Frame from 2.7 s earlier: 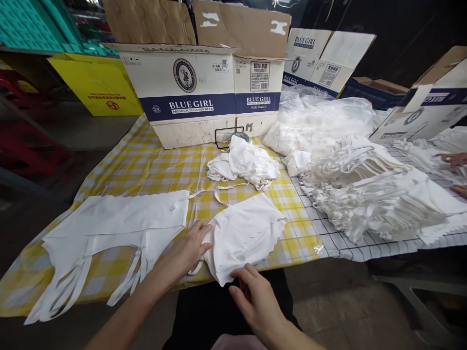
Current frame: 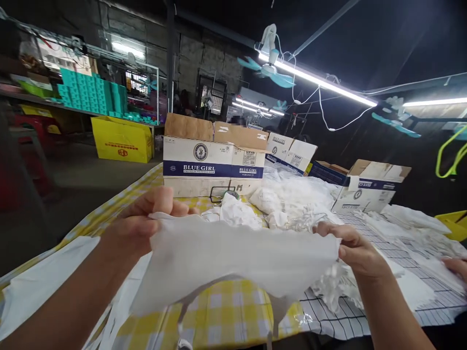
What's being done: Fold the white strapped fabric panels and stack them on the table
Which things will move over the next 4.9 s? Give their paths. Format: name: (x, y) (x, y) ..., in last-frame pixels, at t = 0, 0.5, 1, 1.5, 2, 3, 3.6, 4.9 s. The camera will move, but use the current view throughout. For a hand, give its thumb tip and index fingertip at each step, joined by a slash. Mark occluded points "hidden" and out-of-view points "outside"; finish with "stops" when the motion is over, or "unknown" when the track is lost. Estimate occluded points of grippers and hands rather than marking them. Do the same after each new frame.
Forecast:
white strapped fabric top: hidden hidden (241, 302) (226, 279) (229, 260) (238, 262) (238, 254) (238, 254)
left hand: (161, 224)/(154, 229) (154, 236)/(140, 227) (180, 255)/(183, 250) (199, 252)/(204, 248) (188, 276)/(192, 266) (184, 288)/(178, 297) (201, 285)/(204, 260) (225, 264)/(225, 245)
right hand: (338, 249)/(330, 249) (362, 263)/(356, 271) unknown

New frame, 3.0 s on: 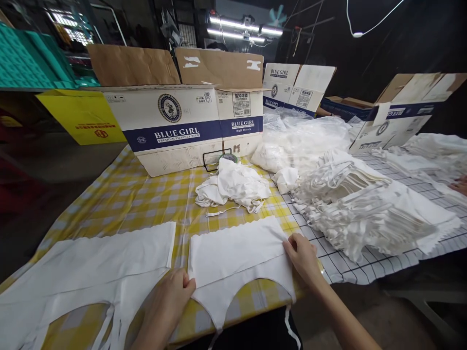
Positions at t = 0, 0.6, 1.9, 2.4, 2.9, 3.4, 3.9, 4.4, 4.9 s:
white strapped fabric top: (239, 258) (237, 251) (237, 251) (237, 251) (239, 256) (240, 264) (234, 260) (238, 264) (236, 267)
left hand: (188, 275)/(182, 287) (206, 268)/(204, 242) (229, 241)/(226, 221) (243, 268)/(240, 241) (277, 267)/(276, 241) (277, 266)/(276, 240) unknown
right hand: (287, 241)/(290, 247) (275, 240)/(271, 224) (263, 231)/(262, 215) (308, 310)/(298, 314) (303, 321)/(300, 332) outside (289, 307)/(285, 303) outside outside

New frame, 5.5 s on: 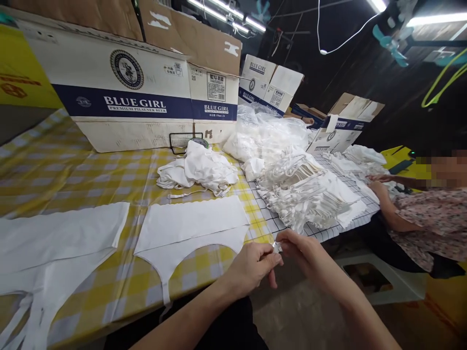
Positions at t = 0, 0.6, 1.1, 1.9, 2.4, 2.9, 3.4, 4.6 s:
white strapped fabric top: (193, 227) (192, 229) (191, 228) (192, 230) (192, 230) (193, 230) (193, 233) (200, 235)
left hand: (281, 255)/(283, 266) (236, 235)/(237, 234) (219, 226)/(222, 228) (219, 224)/(222, 227) (220, 224)/(221, 230) (218, 236)/(223, 228) (227, 244)/(233, 226) (158, 217)/(146, 220)
right hand: (287, 242)/(279, 244) (255, 233)/(249, 234) (232, 225)/(228, 228) (233, 223)/(225, 223) (229, 226)/(220, 226) (245, 238)/(238, 242) (228, 255)/(227, 246) (246, 209)/(247, 210)

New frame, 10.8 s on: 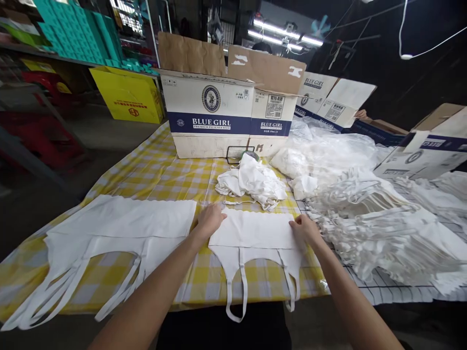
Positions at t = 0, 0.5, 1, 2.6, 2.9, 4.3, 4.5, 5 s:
white strapped fabric top: (255, 238) (261, 233) (260, 239) (266, 314) (245, 270) (92, 246) (122, 236) (126, 231)
left hand: (225, 215)/(220, 214) (226, 206)/(224, 206) (201, 250)/(211, 251) unknown
right hand: (292, 221)/(296, 223) (298, 216)/(297, 217) (315, 252)/(309, 251) (371, 289)/(363, 278) (303, 240)/(308, 251) (184, 212)/(188, 219) (189, 209)/(190, 214) (190, 205)/(190, 207)

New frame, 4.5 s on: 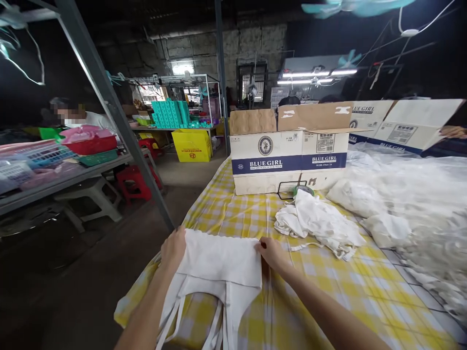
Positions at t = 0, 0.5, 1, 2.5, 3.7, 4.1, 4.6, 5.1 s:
white strapped fabric top: (217, 267) (218, 261) (229, 270) stops
white strapped fabric top: hidden hidden hidden outside (355, 312) (410, 278) hidden outside
left hand: (184, 232)/(184, 233) (188, 231)/(188, 227) (209, 246)/(205, 231) (325, 248)/(314, 238) (360, 300)/(354, 301) (331, 244)/(315, 236) (402, 274)/(394, 238) (341, 321)/(326, 314)
right hand: (259, 245)/(261, 250) (258, 241)/(258, 242) (277, 251)/(271, 235) outside (377, 256)/(375, 261) outside unknown

